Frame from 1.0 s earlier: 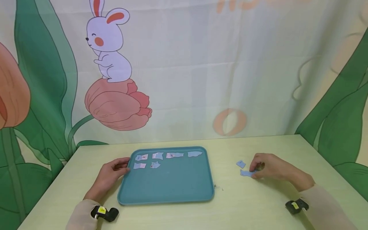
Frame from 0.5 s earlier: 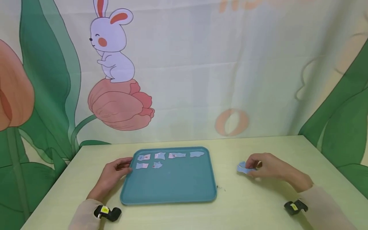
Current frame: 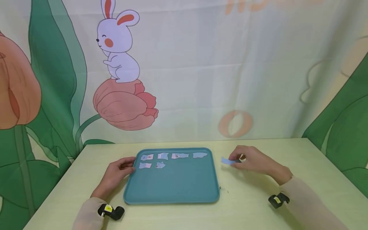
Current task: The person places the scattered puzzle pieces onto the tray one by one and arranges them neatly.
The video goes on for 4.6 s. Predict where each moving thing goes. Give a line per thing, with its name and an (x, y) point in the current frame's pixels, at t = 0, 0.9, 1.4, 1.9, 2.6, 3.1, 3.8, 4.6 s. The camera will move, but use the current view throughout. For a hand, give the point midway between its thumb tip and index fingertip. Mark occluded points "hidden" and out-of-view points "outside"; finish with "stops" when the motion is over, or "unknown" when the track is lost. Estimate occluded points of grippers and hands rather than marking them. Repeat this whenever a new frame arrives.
long light-blue puzzle piece: (229, 162) (192, 157) (180, 161) (176, 166) (174, 165) (177, 165) stops
right hand: (227, 160) (194, 156) (182, 158) (178, 162) (177, 161) (185, 156) (210, 155) (236, 156)

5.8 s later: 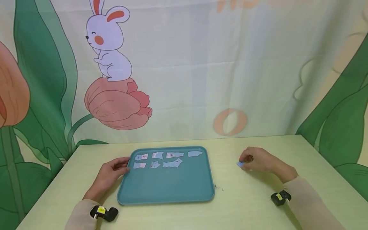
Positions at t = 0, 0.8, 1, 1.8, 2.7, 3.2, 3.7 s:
small light-blue puzzle piece: (240, 164) (237, 160) (233, 158) (203, 154) (193, 161) stops
right hand: (236, 161) (233, 158) (229, 156) (200, 152) (192, 158) stops

